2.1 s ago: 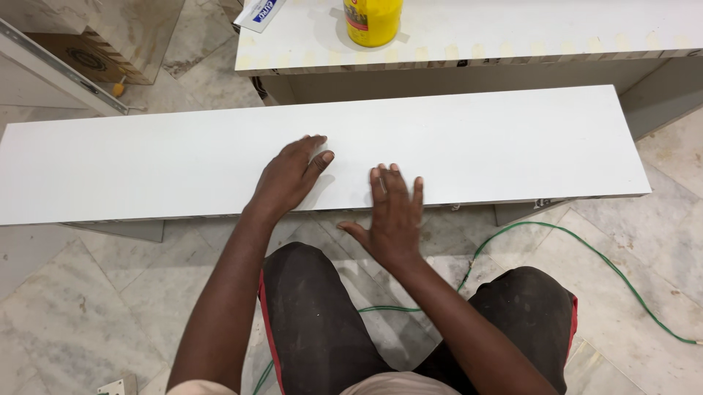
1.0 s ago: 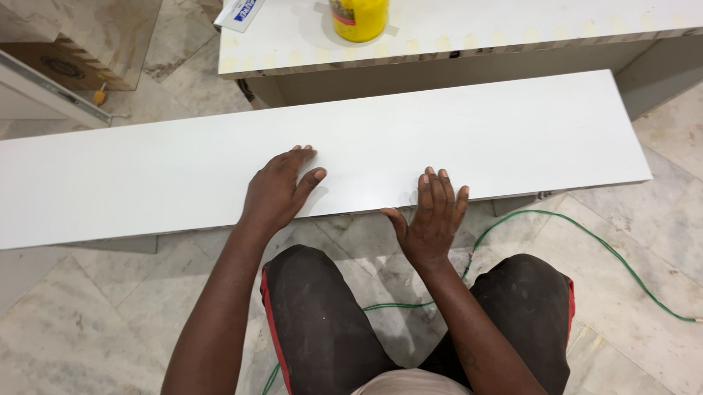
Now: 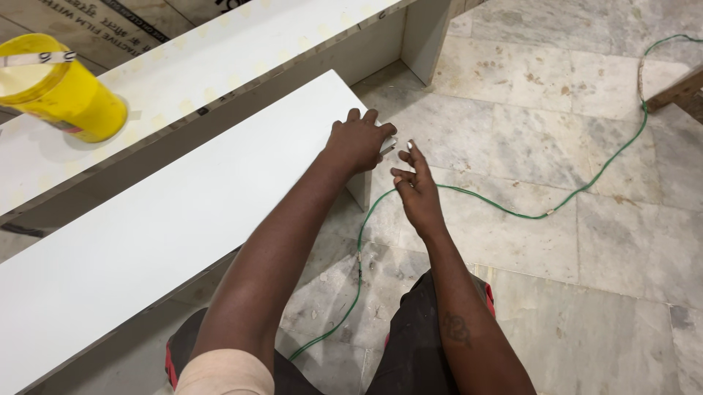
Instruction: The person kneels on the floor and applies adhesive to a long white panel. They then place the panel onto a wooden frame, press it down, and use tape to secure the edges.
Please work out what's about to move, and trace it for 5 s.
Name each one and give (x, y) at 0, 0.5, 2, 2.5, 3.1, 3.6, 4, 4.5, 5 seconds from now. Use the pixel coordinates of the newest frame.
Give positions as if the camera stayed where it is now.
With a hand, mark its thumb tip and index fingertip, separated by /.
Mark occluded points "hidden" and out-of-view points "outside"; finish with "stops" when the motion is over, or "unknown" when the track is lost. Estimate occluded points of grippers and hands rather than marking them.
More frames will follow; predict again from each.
left hand: (375, 160)/(392, 133) (381, 157)/(393, 133) (382, 151)/(392, 133) (376, 141)/(393, 132) (375, 137)/(391, 130) (380, 138)/(392, 133) (385, 144)/(391, 131) (376, 139)/(391, 132) (367, 147)/(377, 131)
right hand: (397, 180)/(411, 141) (388, 180)/(401, 140) (395, 197)/(387, 156) (396, 159)/(390, 159) (375, 158)/(382, 160) (378, 188)/(403, 152) (385, 187)/(396, 146) (385, 200)/(372, 160) (414, 195)/(410, 174)

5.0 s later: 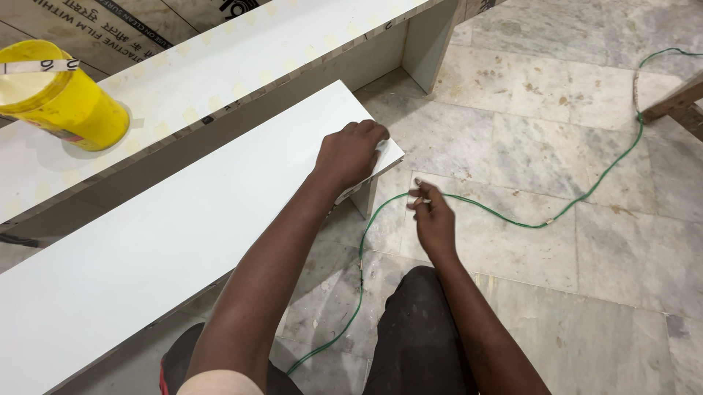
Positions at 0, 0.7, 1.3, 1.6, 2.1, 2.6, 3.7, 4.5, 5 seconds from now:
long white laminate panel: (143, 255) (138, 263) (150, 261) (145, 262) (150, 244) (153, 217) (173, 193) (200, 163) (206, 168)
left hand: (372, 155)/(383, 139) (364, 171)/(365, 156) (372, 178)/(344, 131) (370, 175)/(342, 127) (327, 143)/(294, 113) (324, 145)/(296, 117) (319, 127)/(300, 113) (314, 124)/(300, 109) (312, 128)/(299, 114)
right hand: (418, 203)/(414, 181) (408, 178)/(400, 150) (380, 141)/(382, 120) (365, 126)/(364, 96) (367, 132)/(364, 105) (364, 123)/(348, 100) (362, 120)/(340, 93) (373, 113)/(344, 100) (373, 115)/(340, 105)

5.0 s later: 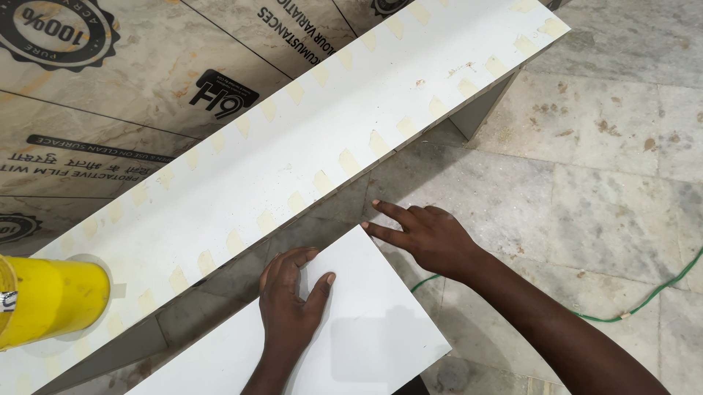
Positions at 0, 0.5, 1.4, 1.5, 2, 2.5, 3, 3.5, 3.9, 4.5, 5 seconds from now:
long white laminate panel: (192, 384) (190, 388) outside outside outside outside outside outside outside outside outside
left hand: (332, 277)/(313, 256) (331, 277)/(313, 258) (332, 275)/(318, 256) (332, 275)/(317, 255) (331, 274)/(318, 252) (330, 273)/(319, 251) (332, 273)/(320, 251) (330, 272)/(320, 250) (335, 278)/(319, 251) outside/(337, 363) outside/(345, 367)
right hand: (411, 232)/(367, 224) (409, 237)/(369, 229) (381, 283)/(381, 251) (382, 282)/(381, 250) (383, 280)/(379, 248) (384, 279)/(378, 249) (384, 279)/(377, 251) (384, 275)/(375, 251) (388, 276)/(379, 246) (374, 268)/(377, 236) (392, 267)/(395, 247)

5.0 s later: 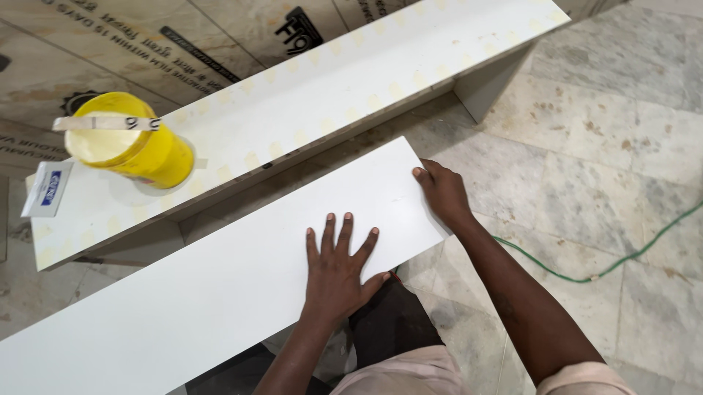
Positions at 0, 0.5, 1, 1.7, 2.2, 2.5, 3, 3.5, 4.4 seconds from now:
long white laminate panel: (192, 311) (202, 302) (200, 283) (183, 282) (119, 372) (92, 376) (95, 364) stops
left hand: (388, 275)/(374, 230) (343, 300)/(316, 257) outside outside outside outside outside outside outside
right hand: (417, 170)/(419, 162) (403, 166)/(398, 143) (136, 332)/(126, 294) (138, 326)/(125, 292) outside outside outside outside outside

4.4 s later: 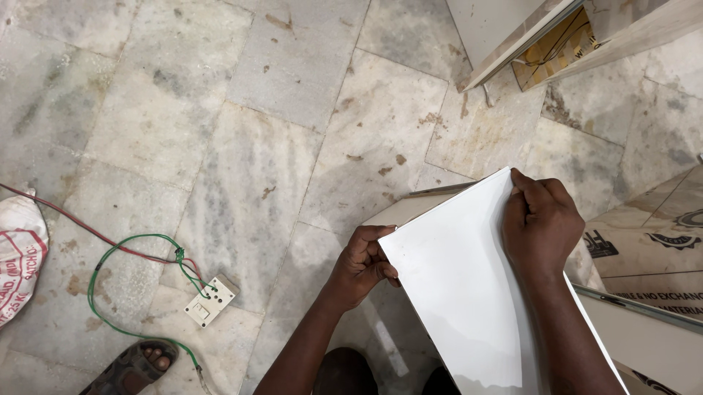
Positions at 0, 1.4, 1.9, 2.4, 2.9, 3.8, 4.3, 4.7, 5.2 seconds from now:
long white laminate panel: (516, 384) outside outside stops
left hand: (397, 266)/(394, 230) (453, 367)/(439, 357) outside/(448, 373) outside outside/(574, 385) outside outside outside outside
right hand: (523, 192)/(517, 172) (481, 332)/(508, 284) outside outside outside outside outside outside outside

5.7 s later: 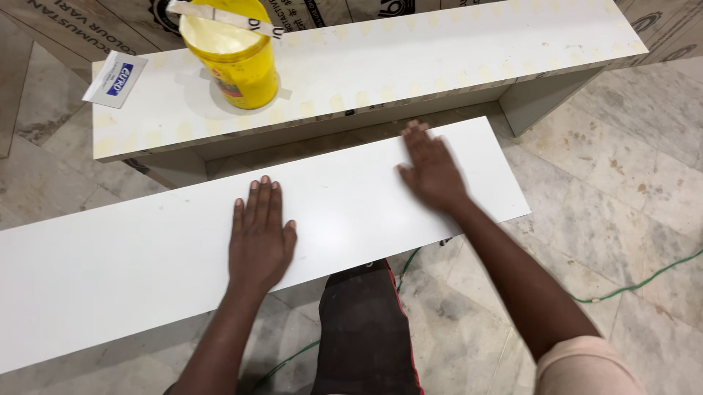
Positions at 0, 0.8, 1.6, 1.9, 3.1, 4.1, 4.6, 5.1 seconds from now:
left hand: (290, 224)/(272, 187) (438, 177)/(432, 140) (204, 213)/(159, 194) (206, 218)/(168, 195) (152, 253)/(96, 230) outside outside outside
right hand: (398, 167)/(407, 129) (450, 138)/(474, 114) (371, 171)/(398, 132) (324, 202)/(338, 156) (340, 205)/(362, 161) outside outside outside

